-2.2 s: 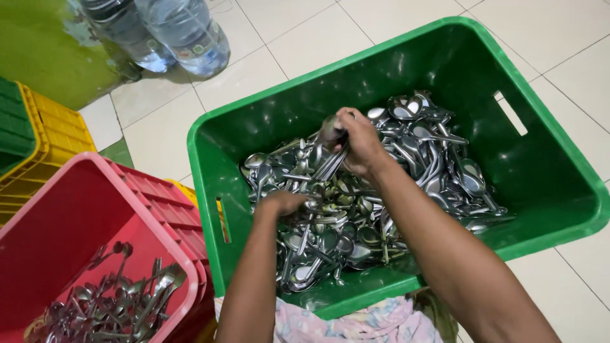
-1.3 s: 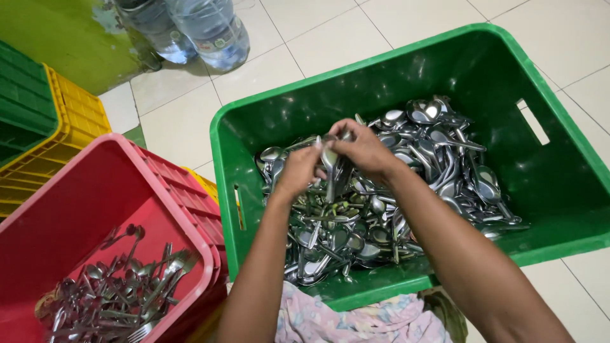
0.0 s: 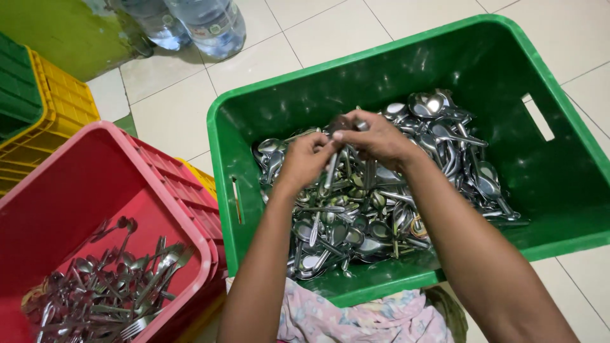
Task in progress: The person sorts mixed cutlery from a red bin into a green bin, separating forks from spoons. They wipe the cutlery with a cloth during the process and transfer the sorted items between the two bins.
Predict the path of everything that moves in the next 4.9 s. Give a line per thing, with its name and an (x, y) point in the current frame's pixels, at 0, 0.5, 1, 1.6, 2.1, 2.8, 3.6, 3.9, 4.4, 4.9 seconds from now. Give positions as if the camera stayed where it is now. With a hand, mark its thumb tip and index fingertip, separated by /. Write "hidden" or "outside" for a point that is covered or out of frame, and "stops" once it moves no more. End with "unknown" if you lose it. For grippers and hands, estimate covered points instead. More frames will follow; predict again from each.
bundle of steel spoons: (343, 143) (368, 143) (369, 146) (351, 161) (349, 156) (345, 170) (323, 158) (329, 147) (331, 139) (331, 158)
left hand: (331, 150)/(331, 149) (348, 177)/(344, 173) (339, 169)/(341, 164) (324, 142)/(321, 151) (313, 150)/(315, 143) (282, 185)/(283, 180) (314, 158)/(314, 141) (298, 151)/(290, 149) (283, 175)/(285, 174) (310, 144)/(314, 139)
right hand: (336, 134)/(340, 125) (367, 114)/(366, 98) (356, 112)/(353, 104) (334, 158)/(333, 151) (337, 144)/(330, 134) (335, 156)/(316, 140) (319, 175)/(314, 147) (328, 157)/(307, 134) (321, 153)/(316, 138) (318, 161)/(321, 145)

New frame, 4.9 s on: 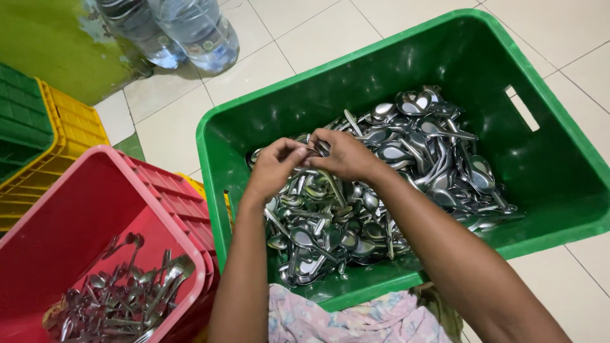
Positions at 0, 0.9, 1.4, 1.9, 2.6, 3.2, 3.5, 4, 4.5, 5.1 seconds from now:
bundle of steel spoons: (322, 164) (328, 158) (329, 169) (335, 161) (343, 162) (346, 149) (350, 158) (349, 157) (349, 145) (363, 129)
left hand: (301, 151)/(304, 146) (267, 196)/(267, 197) (305, 147)/(301, 144) (276, 185)/(260, 173) (315, 153)/(289, 117) (294, 178)/(288, 158) (288, 186)/(285, 178) (301, 145)/(308, 143) (309, 147)/(316, 144) (330, 167)/(323, 141)
right hand: (308, 167)/(311, 152) (316, 162)/(310, 151) (312, 163)/(313, 146) (322, 143)/(311, 132) (316, 136)/(325, 131) (340, 136)/(326, 110) (334, 133)/(329, 125) (321, 142)/(326, 130) (338, 126)/(323, 106) (364, 98)/(366, 87)

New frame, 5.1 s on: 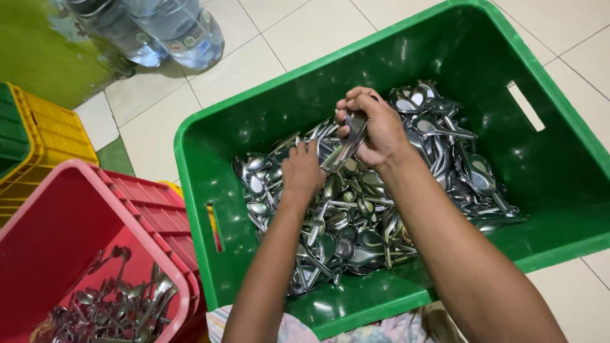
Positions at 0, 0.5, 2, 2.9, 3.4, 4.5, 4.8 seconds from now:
bundle of steel spoons: (350, 138) (340, 159) (308, 227) (311, 234) (324, 213) (311, 219) (290, 210)
left hand: (320, 171)/(314, 144) (318, 174)/(310, 167) (287, 209)/(288, 217) (271, 195)/(295, 187) (304, 239)/(296, 232) (286, 220)/(289, 214) (277, 227)/(273, 206)
right hand: (350, 105)/(352, 93) (340, 124)/(343, 111) (291, 239)/(289, 217) (280, 235)/(280, 217) (310, 193)/(300, 177) (297, 229)/(289, 213) (300, 205)/(282, 188)

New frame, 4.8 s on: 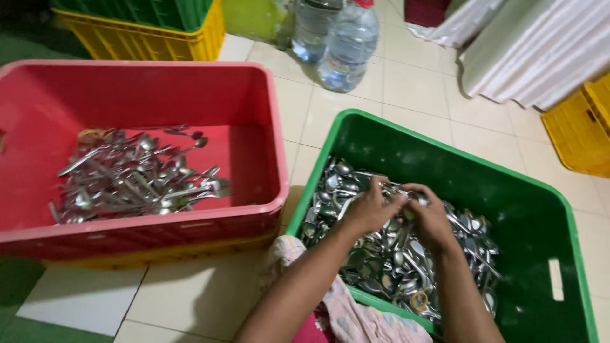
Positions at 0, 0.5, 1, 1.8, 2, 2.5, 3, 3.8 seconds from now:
bundle of steel spoons: (402, 202) (404, 218) (377, 216) (387, 192) (381, 187) (373, 194) (385, 211) (394, 209)
left hand: (410, 200)/(391, 191) (399, 238)/(386, 239) (360, 224)/(350, 222) (368, 189)/(357, 165) (396, 185)/(384, 203) (377, 206)/(367, 204) (382, 221)/(376, 216) (392, 222)/(384, 219)
right hand: (404, 206)/(400, 187) (410, 197)/(418, 177) (377, 229)/(378, 212) (386, 212)/(393, 209) (373, 213)/(390, 210) (420, 278)/(422, 273) (418, 299)/(421, 296) (432, 210)/(438, 221)

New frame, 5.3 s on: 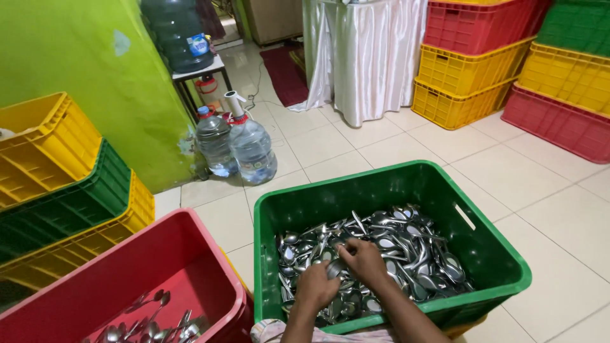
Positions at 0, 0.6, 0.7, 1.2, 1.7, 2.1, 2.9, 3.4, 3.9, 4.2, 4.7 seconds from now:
bundle of steel spoons: (335, 268) (306, 242) (305, 249) (270, 252) (316, 262) (333, 286) (289, 256) (295, 255) (321, 271) (352, 293) (307, 263)
yellow rubber band: hidden hidden hidden hidden (365, 245) (331, 278) (322, 289) (306, 275) (341, 255) (351, 279) (316, 283)
left hand: (332, 282)/(335, 281) (317, 269)/(318, 265) (313, 270)/(316, 267) (290, 268)/(292, 263) (311, 279)/(313, 277) (323, 302)/(326, 297) (301, 279)/(305, 271) (306, 278)/(309, 270) (317, 287)/(316, 280) (333, 307)/(337, 299) (314, 286)/(316, 283)
right hand: (338, 249)/(344, 258) (368, 287)/(363, 294) (377, 294)/(377, 314) (367, 277)/(361, 261) (364, 236)/(359, 256) (330, 287)/(327, 274) (362, 321)/(357, 326) (358, 298)/(352, 291) (326, 261)/(334, 231) (344, 269)/(336, 271) (344, 314)/(335, 322)

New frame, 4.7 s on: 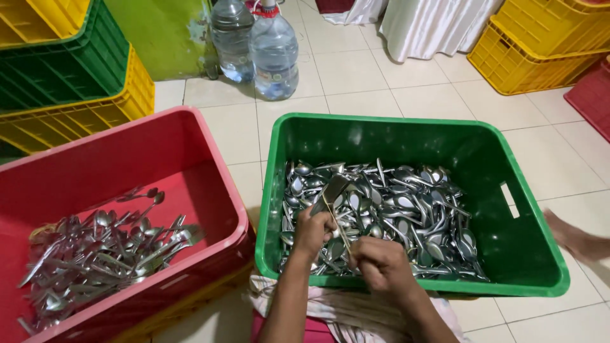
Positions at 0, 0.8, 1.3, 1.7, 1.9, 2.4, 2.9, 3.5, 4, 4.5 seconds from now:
bundle of steel spoons: (328, 196) (357, 225) (376, 236) (338, 215) (338, 219) (312, 216) (342, 226) (341, 233) (340, 233) (333, 228)
yellow rubber band: (336, 221) (377, 214) (378, 233) (338, 220) (338, 226) (331, 235) (349, 224) stops
left hand: (330, 221)/(333, 219) (351, 241)/(349, 226) (356, 249)/(361, 239) (328, 234)/(337, 231) (329, 236)/(338, 231) (321, 231)/(324, 220) (328, 233)/(330, 220) (330, 244)/(333, 226) (330, 243)/(332, 227) (327, 240)/(328, 205)
right hand: (366, 263)/(356, 268) (391, 204)/(383, 190) (381, 218)/(371, 221) (343, 253)/(347, 250) (340, 263)/(354, 265) (358, 234)/(349, 204) (367, 219)/(353, 209) (357, 223)/(352, 226) (352, 225)/(350, 229) (344, 240)/(340, 234)

